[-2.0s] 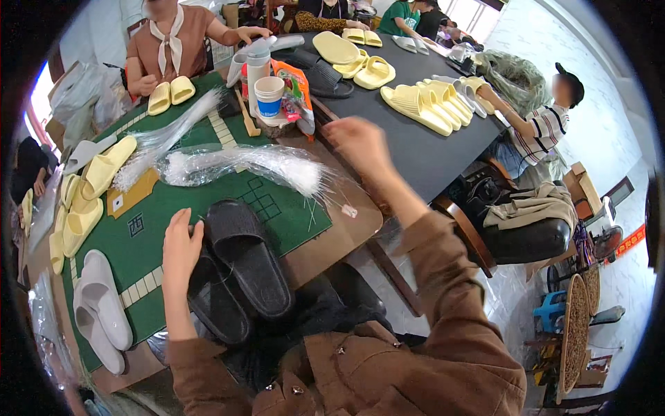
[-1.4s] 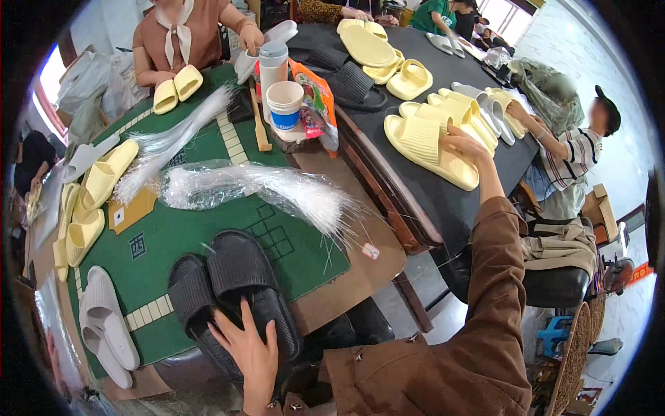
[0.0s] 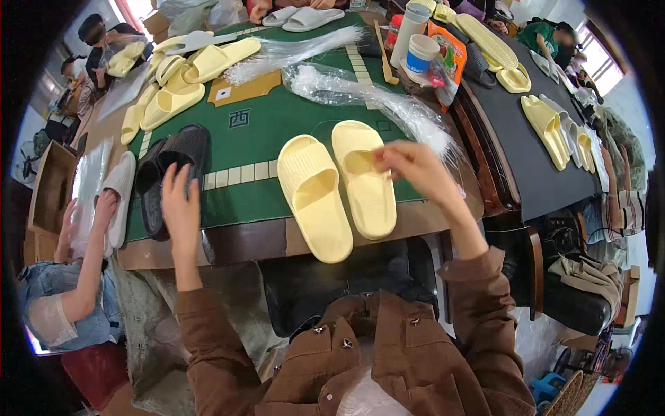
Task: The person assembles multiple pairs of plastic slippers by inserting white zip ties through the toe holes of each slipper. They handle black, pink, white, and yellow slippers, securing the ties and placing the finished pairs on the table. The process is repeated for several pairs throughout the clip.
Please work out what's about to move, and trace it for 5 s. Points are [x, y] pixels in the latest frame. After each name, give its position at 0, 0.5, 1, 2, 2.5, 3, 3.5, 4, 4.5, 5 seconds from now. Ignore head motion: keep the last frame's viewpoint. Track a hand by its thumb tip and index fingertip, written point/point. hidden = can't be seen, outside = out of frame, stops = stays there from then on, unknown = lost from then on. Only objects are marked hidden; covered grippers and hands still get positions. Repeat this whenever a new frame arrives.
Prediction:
pair of yellow slippers: [339, 187] [344, 179] [349, 178] [357, 178] [345, 180] stops
thin white zip tie: hidden hidden hidden hidden hidden [434, 164] [470, 169] [548, 281] [473, 260] [423, 261]
left hand: [194, 182]/[187, 164] [368, 207]/[366, 173] [360, 205]/[356, 175] [362, 202]/[361, 171] [356, 206]/[352, 176] [389, 131]/[398, 112] [401, 136]/[406, 116] [409, 131]/[407, 114] [442, 282]/[453, 271] [346, 249]/[343, 231]
right hand: [385, 155]/[376, 156] [334, 116]/[336, 115] [520, 195]/[538, 184] [481, 287]/[482, 281] [465, 227]/[459, 224] [426, 190]/[426, 187] [497, 172]/[494, 171] [626, 273]/[625, 270] [537, 209]/[529, 203] [486, 190]/[490, 164]

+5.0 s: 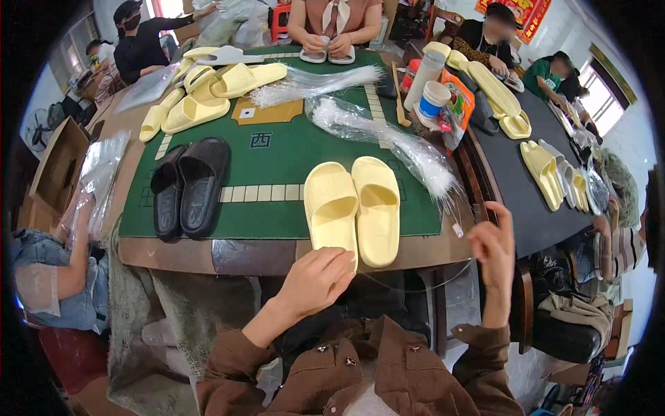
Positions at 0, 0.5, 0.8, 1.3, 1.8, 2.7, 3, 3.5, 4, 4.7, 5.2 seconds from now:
thin white zip tie: [421, 289] [355, 218] [356, 212] [358, 201] [354, 175] [359, 162] [363, 173] [356, 158] [352, 151] [352, 154] [354, 156]
left hand: [351, 274]/[350, 257] [366, 233]/[345, 201] [376, 224]/[352, 210] [361, 204]/[347, 213] [370, 200]/[353, 214] [368, 219]/[359, 200] [365, 207]/[364, 188] [357, 150]/[359, 151] [350, 144]/[352, 147] [347, 147]/[346, 151] [349, 155]/[348, 153]
right hand: [481, 227]/[486, 204] [364, 200]/[367, 195] [359, 190]/[361, 197] [370, 194]/[367, 193] [347, 147]/[350, 149] [366, 134]/[368, 136] [363, 141]/[361, 144] [360, 146]/[358, 146] [359, 150]/[358, 150] stops

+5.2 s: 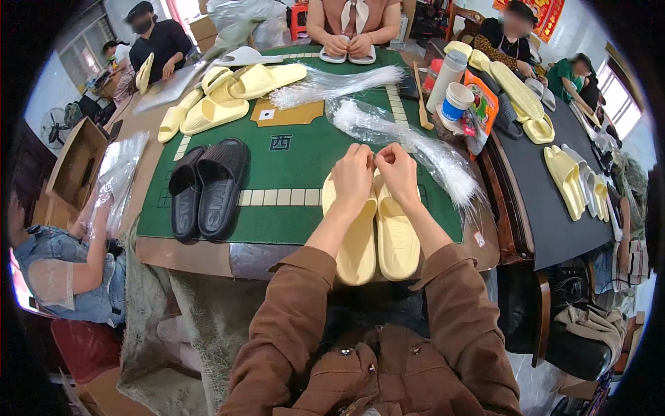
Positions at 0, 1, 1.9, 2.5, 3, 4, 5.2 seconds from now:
pair of yellow slippers: [374, 225] [374, 225] [371, 213] [369, 213] [373, 215] [379, 212] [237, 189]
pair of yellow slippers: [564, 181] [564, 181] [564, 181] [564, 181] [547, 178] [539, 187] [388, 216]
left hand: [369, 159]/[368, 157] [381, 163]/[380, 159] [392, 239]/[388, 210] [393, 237]/[386, 207] [394, 243]/[390, 213] [385, 262]/[389, 227] [244, 204]/[236, 181]
right hand: [378, 157]/[381, 156] [389, 154]/[388, 156] [293, 368]/[241, 371] [358, 357]/[319, 362] [555, 187]/[563, 179] [548, 186]/[547, 184] [406, 208]/[414, 208]

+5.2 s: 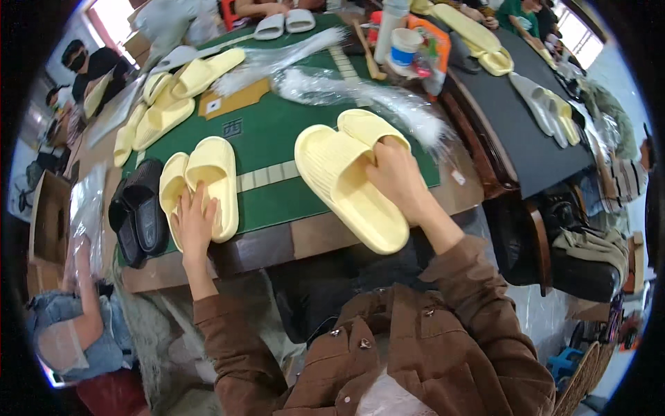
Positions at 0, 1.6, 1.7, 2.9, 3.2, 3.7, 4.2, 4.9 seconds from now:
pair of yellow slippers: [199, 190] [162, 203] stops
bag of white zip ties: [364, 97] [364, 97] [364, 97] [362, 98] [359, 101] [322, 96] [293, 89] [293, 89]
thin white zip tie: hidden hidden hidden [472, 167] [479, 168] [523, 210] [444, 224] [414, 258]
left hand: [211, 204]/[197, 184] [355, 183]/[346, 159] [353, 184]/[344, 160] [327, 110]/[328, 90] [331, 101]/[350, 83] [287, 97]/[294, 87] [418, 154]/[423, 135] [324, 254]/[333, 244]
right hand: [372, 163]/[381, 161] [499, 237]/[501, 237] [496, 231]/[498, 231] [511, 171]/[504, 164] [509, 182]/[503, 183] [585, 215]/[584, 205] [487, 160]/[479, 160] [459, 183]/[455, 179]

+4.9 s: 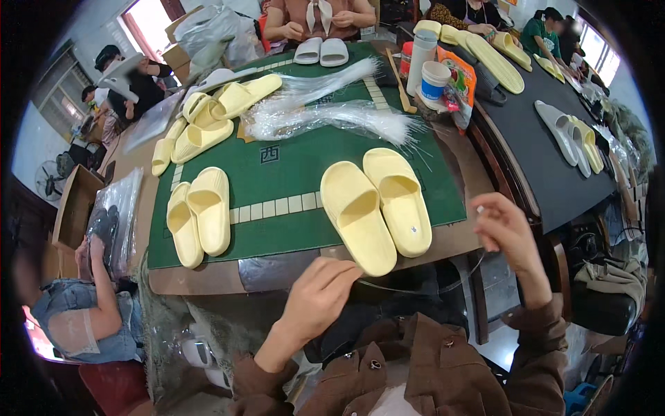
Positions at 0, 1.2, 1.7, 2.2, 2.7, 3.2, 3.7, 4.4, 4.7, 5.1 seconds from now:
thin white zip tie: [431, 290] [375, 200] [387, 188] hidden hidden hidden hidden [376, 179] [380, 173] hidden
left hand: [347, 281]/[357, 272] [377, 204]/[362, 194] [384, 200]/[369, 199] [382, 196]/[359, 189] [376, 216]/[357, 198] [364, 221]/[358, 208] [375, 225]/[361, 199] [386, 215]/[370, 197] [386, 213]/[367, 193] [390, 217]/[373, 199]
right hand: [479, 219]/[477, 216] [379, 198]/[379, 199] [399, 168]/[396, 164] [415, 252]/[411, 239] [409, 240]/[407, 234] [408, 232]/[416, 228] [388, 221]/[392, 217] [394, 144]/[400, 145] [395, 158]/[401, 158] [345, 152]/[352, 150]

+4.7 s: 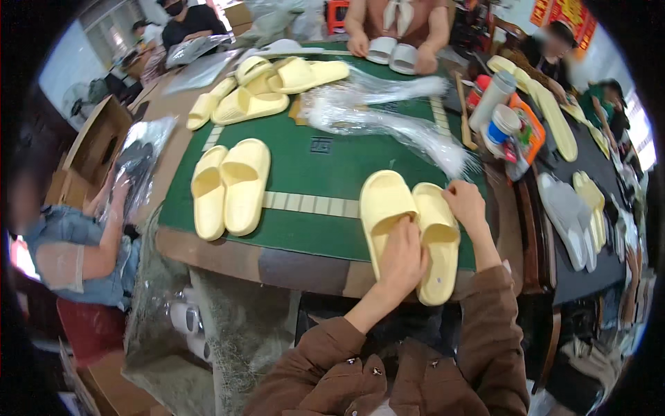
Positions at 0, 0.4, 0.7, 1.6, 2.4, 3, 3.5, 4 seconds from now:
thin white zip tie: [428, 203] hidden hidden hidden [412, 151] [414, 160] [408, 162] [407, 162]
left hand: [424, 245]/[413, 220] [425, 249]/[415, 227] [428, 249]/[419, 231] [419, 254]/[409, 222] [414, 153]/[414, 155] [408, 156]/[409, 158] [402, 157]/[405, 162] [402, 160]/[403, 164]
right hand: [445, 191]/[450, 193] [401, 171]/[406, 169] [391, 182]/[391, 174] [362, 174]/[365, 172] [420, 153]/[413, 147] [421, 164]/[417, 151] [416, 165]/[415, 163] [414, 165]/[413, 162]

